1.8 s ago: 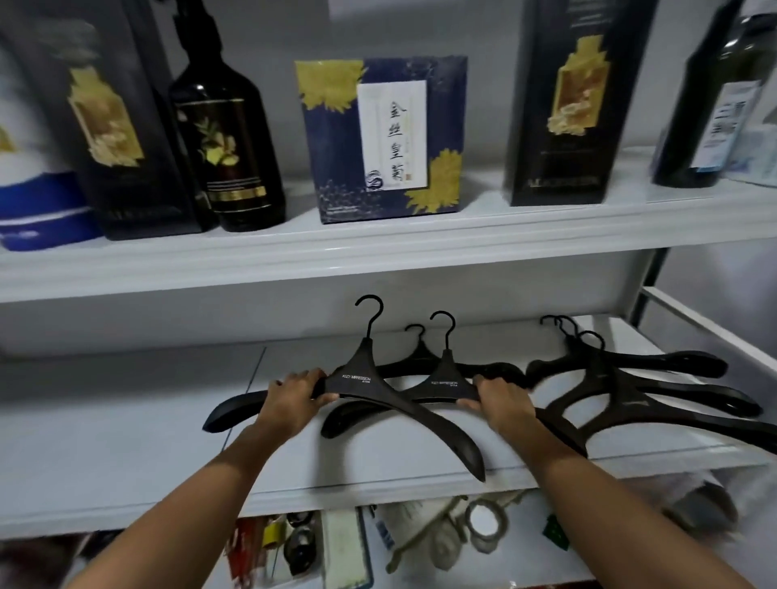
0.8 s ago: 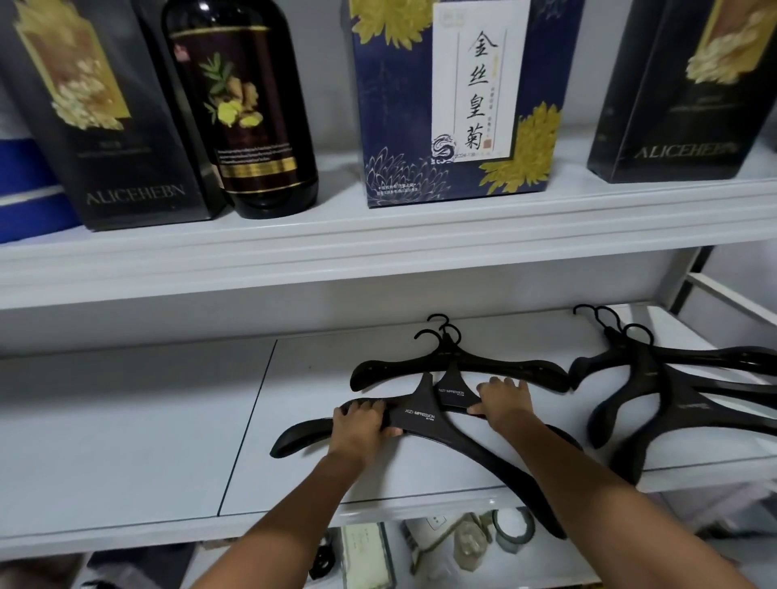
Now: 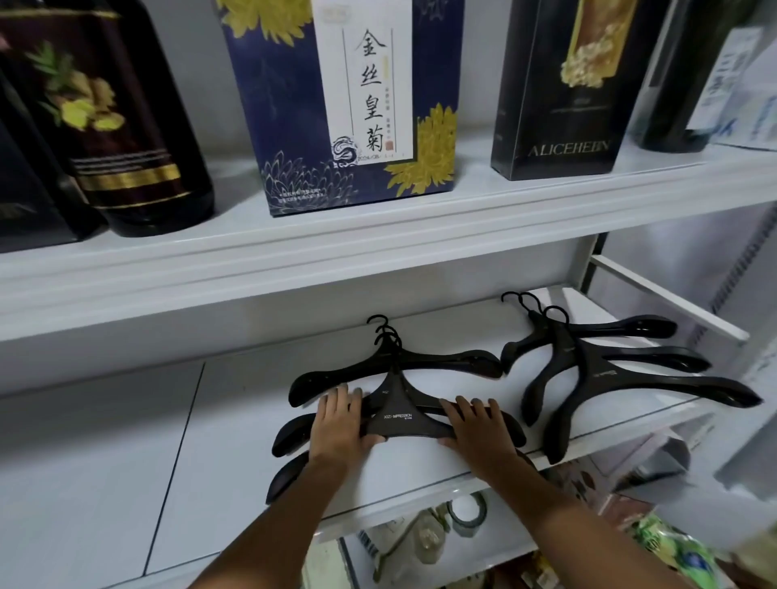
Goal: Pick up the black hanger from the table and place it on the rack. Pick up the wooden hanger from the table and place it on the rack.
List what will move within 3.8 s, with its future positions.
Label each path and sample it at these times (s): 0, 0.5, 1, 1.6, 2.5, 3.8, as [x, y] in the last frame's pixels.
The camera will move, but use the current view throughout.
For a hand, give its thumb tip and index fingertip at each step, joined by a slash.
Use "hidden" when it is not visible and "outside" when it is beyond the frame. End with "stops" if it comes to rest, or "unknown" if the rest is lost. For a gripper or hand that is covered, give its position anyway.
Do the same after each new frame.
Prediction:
left hand: [389, 425]/[357, 384] [377, 427]/[343, 396] [330, 381]/[311, 366] [345, 377]/[336, 348] [726, 407]/[714, 363] unknown
right hand: [448, 476]/[460, 432] [456, 468]/[457, 419] [455, 459]/[458, 415] [443, 409]/[453, 396] outside unknown

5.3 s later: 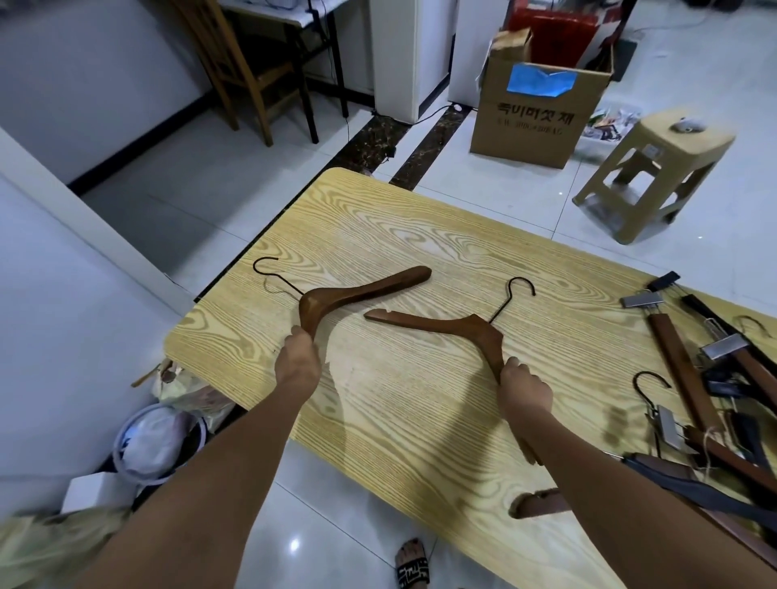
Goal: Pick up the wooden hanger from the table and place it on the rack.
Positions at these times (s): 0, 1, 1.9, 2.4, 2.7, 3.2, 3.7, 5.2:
thick wooden coat hanger: [316, 302] [34, 316] hidden hidden hidden hidden hidden hidden
notched wooden coat hanger: [482, 332] [353, 330] outside hidden hidden hidden hidden hidden
left hand: [311, 344]/[298, 339] [32, 408]/[7, 420] unknown
right hand: [513, 387]/[514, 369] [394, 332]/[420, 330] outside unknown

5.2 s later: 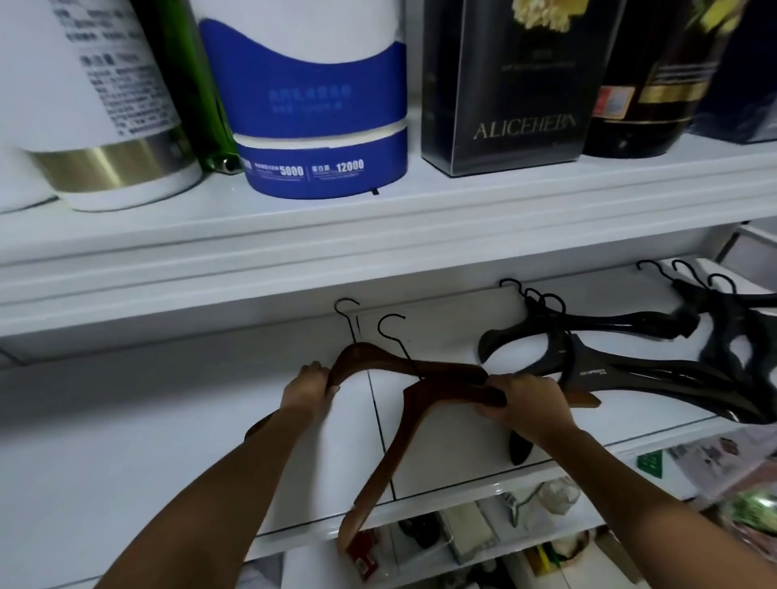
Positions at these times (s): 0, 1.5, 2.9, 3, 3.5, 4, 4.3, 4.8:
thick wooden coat hanger: [361, 356] [368, 354] [379, 366] [379, 366] [379, 366] [379, 366] hidden hidden
notched wooden coat hanger: [424, 393] [376, 386] [379, 383] [379, 383] [379, 383] [379, 383] hidden hidden
left hand: [335, 381]/[326, 375] [333, 405]/[313, 376] [387, 348]/[387, 308] [404, 352]/[405, 309] [625, 380]/[623, 322] outside unknown
right hand: [472, 397]/[486, 385] [407, 400]/[429, 378] [425, 349]/[422, 308] [444, 350]/[442, 309] [705, 416]/[695, 361] outside unknown

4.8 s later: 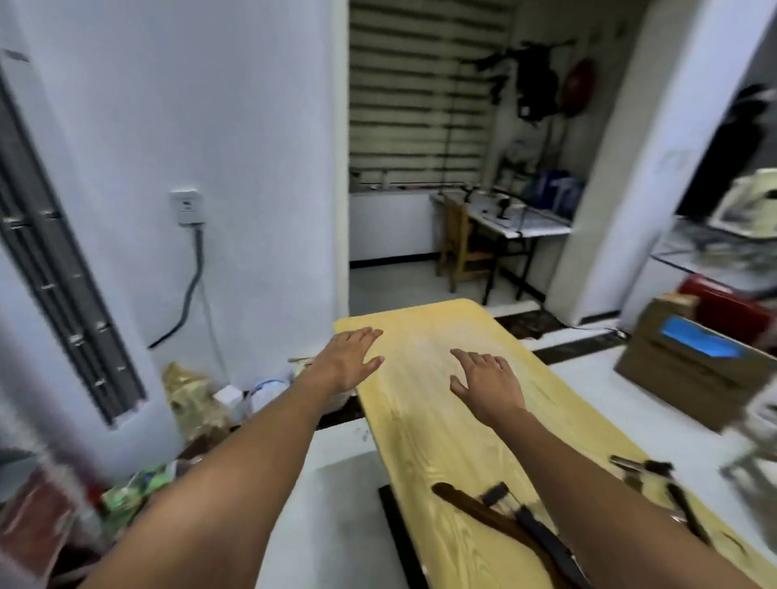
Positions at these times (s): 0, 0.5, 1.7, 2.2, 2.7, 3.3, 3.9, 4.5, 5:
dark notched wooden coat hanger: [534, 534] [534, 534] [534, 534] [534, 534] [534, 534] [534, 534] [534, 534] [534, 534] [520, 519]
wooden clip trouser hanger: hidden [601, 547] [615, 561] [623, 524] [557, 435] [505, 400] [505, 414] [512, 420] [512, 420]
black clip trouser hanger: [552, 546] [552, 546] [570, 558] [595, 512] [529, 432] [477, 410] [469, 425] stops
black clip trouser hanger: hidden hidden hidden outside [567, 538] [525, 453] [523, 443] stops
left hand: [382, 354]/[379, 327] [495, 396]/[501, 372] [555, 469]/[562, 450] [556, 435]/[563, 416] [539, 391]/[547, 375] [490, 361]/[494, 349] [501, 378]/[507, 367] [505, 492]/[513, 469] [507, 521]/[519, 501]
right hand: [452, 372]/[453, 345] [583, 439]/[593, 416] outside/[621, 559] [629, 560]/[629, 532] [562, 456]/[557, 434] [491, 418]/[496, 395] [481, 443]/[505, 424] [542, 508]/[569, 491] [545, 519]/[571, 507]

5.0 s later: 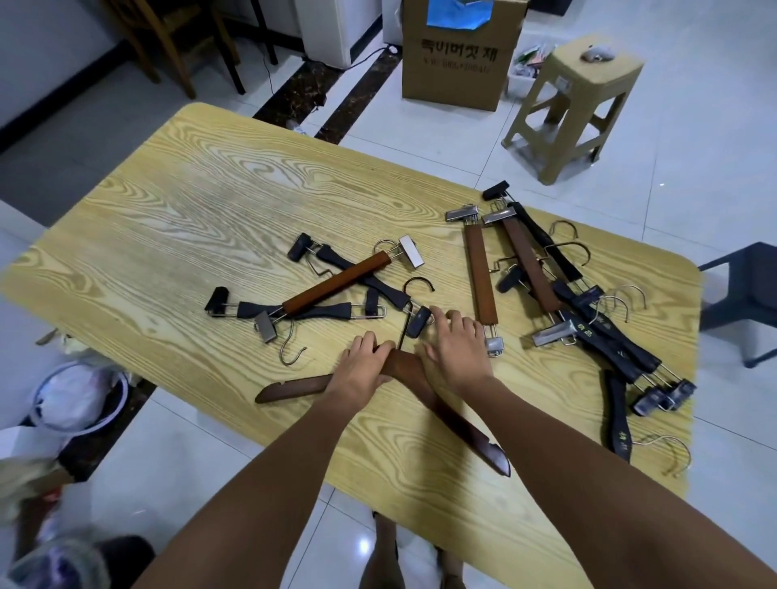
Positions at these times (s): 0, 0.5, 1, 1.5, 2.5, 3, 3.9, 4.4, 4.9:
dark notched wooden coat hanger: [402, 366] [398, 373] [369, 384] [314, 323] [267, 293] [247, 292] [242, 290] [241, 291] [210, 250]
wooden clip trouser hanger: [338, 283] [338, 283] [338, 283] [338, 283] [307, 259] [293, 300] [309, 302] [312, 294] [311, 239]
black clip trouser hanger: [363, 276] [362, 267] [366, 262] [361, 260] [354, 265] [348, 285] [368, 241] [377, 243] [377, 243]
left hand: [391, 370]/[391, 339] [384, 379]/[388, 350] [355, 390]/[366, 357] [304, 336]/[296, 299] [247, 295]/[246, 265] [227, 297]/[224, 263] [220, 296]/[218, 260] [220, 298]/[217, 261] [185, 262]/[175, 217]
right hand: [423, 340]/[437, 306] [422, 309]/[429, 291] [435, 297]/[438, 275] [420, 276]/[409, 256] [349, 260]/[339, 254] [317, 310]/[320, 285] [360, 239]/[357, 214] [311, 310]/[306, 294] [325, 247]/[311, 229]

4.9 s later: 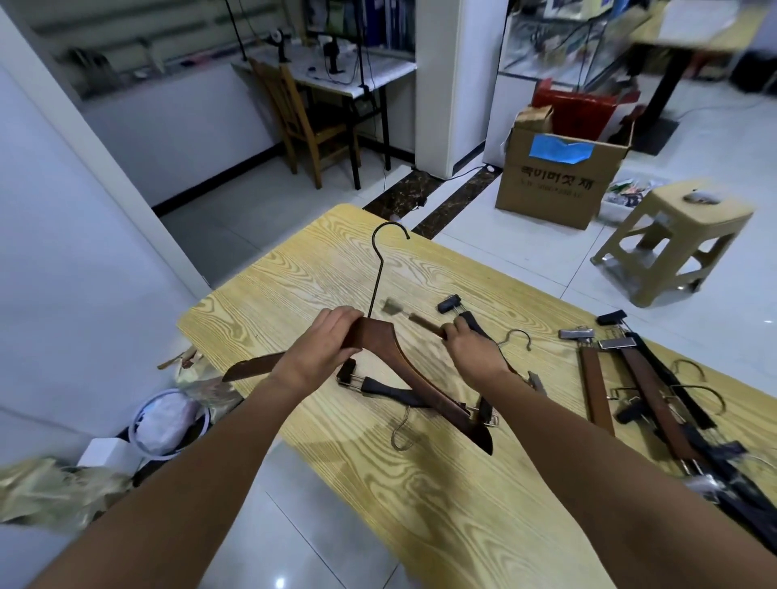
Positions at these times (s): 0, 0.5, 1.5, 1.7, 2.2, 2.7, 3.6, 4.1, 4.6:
dark notched wooden coat hanger: [371, 334] [364, 363] [356, 495] [272, 566] outside hidden hidden hidden hidden
wooden clip trouser hanger: [461, 342] [469, 382] [495, 451] [430, 471] outside hidden hidden hidden hidden
left hand: [359, 343]/[361, 307] [350, 371]/[352, 332] [342, 511]/[328, 457] outside/[235, 534] outside unknown
right hand: [459, 347]/[448, 329] [469, 363]/[454, 356] [470, 410]/[480, 399] [400, 446]/[387, 411] outside unknown

